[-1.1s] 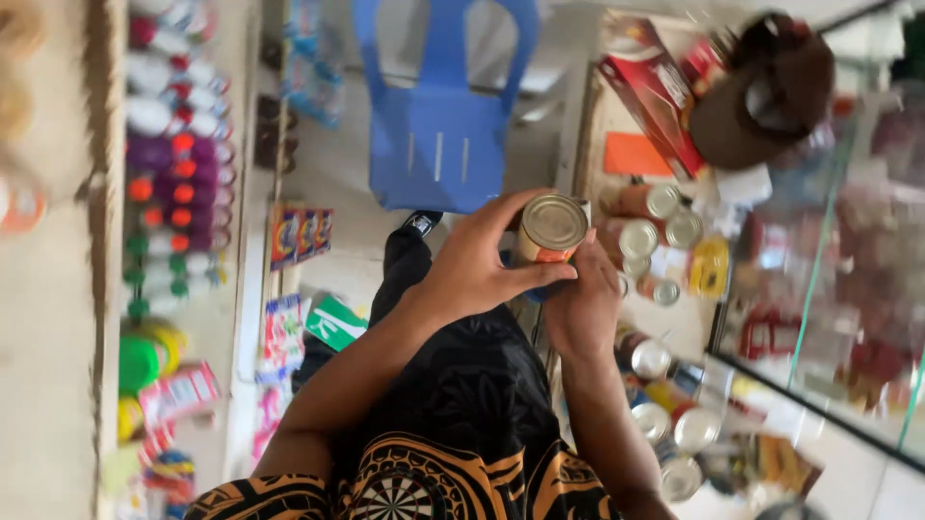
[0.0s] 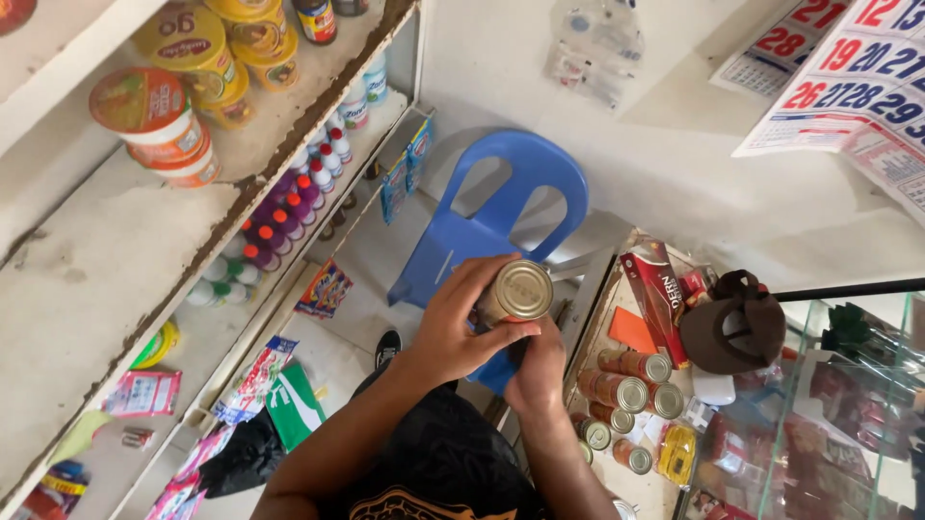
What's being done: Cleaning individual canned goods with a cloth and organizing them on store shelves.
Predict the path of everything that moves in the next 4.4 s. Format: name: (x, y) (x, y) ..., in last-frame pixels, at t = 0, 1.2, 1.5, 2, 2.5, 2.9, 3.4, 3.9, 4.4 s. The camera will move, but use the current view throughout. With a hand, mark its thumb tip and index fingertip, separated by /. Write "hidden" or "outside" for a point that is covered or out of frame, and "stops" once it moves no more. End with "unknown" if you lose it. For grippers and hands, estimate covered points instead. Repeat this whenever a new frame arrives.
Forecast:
red corned beef can: (516, 295) (433, 215) (389, 199) (381, 201) (429, 211) (444, 195) (459, 180) (393, 177) (322, 164)
blue and grey cloth: (502, 364) (434, 276) (419, 253) (427, 250) (465, 254) (474, 234) (481, 249) (419, 232) (344, 221)
left hand: (541, 329)/(518, 254) (442, 241)/(417, 185) (406, 220)/(364, 175) (411, 220)/(351, 185) (461, 227)/(406, 188) (472, 212)/(420, 171) (485, 203)/(442, 157) (397, 199)/(359, 147) (52, 23)/outside
right hand: (532, 303)/(499, 303) (458, 220)/(441, 227) (432, 202)/(412, 209) (422, 197)/(403, 211) (448, 186)/(421, 197) (465, 177)/(444, 186) (497, 188)/(475, 196) (435, 176)/(410, 186) (364, 146)/(321, 152)

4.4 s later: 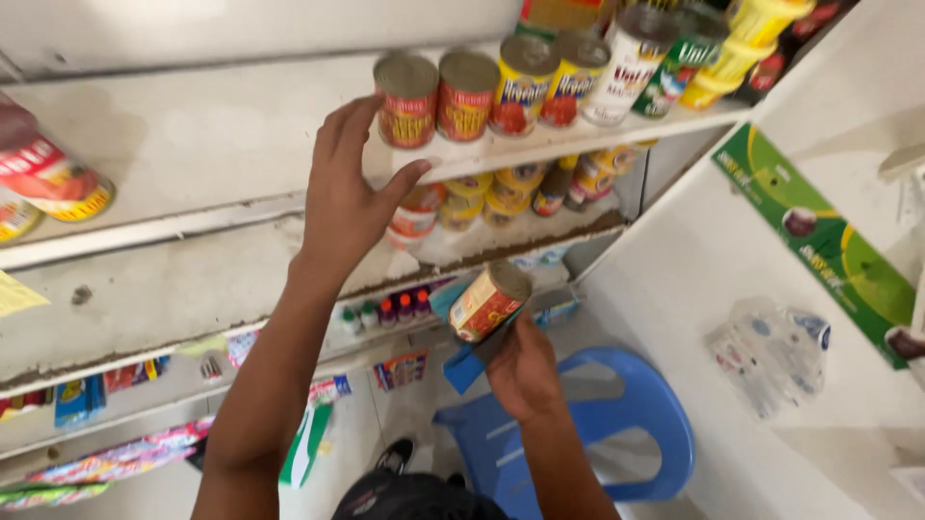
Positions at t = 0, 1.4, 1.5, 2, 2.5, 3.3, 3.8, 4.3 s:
red corned beef can: (488, 300) (498, 313) (498, 313) (501, 316) (500, 305) (478, 264) (457, 250) (464, 93)
blue and grey cloth: (473, 347) (486, 353) (485, 353) (489, 357) (489, 349) (478, 321) (464, 326) (474, 346)
red corned beef can: (406, 101) (409, 91) (405, 90) (405, 87) (397, 61) stops
red corned beef can: (465, 95) (462, 73) (461, 66) (458, 52) stops
left hand: (430, 168)/(386, 101) (470, 80)/(448, 26) (468, 71)/(441, 32) (463, 62)/(431, 29) (391, 86)/(392, 11) (496, 293)/(467, 229) (479, 268)/(439, 212) (465, 109)/(450, 49)
right hand: (525, 309)/(493, 292) (532, 318)/(501, 298) (532, 320)/(502, 301) (536, 321)/(505, 302) (536, 313)/(506, 295) (516, 277)/(490, 263) (515, 286)/(485, 281) (513, 308)/(481, 311)

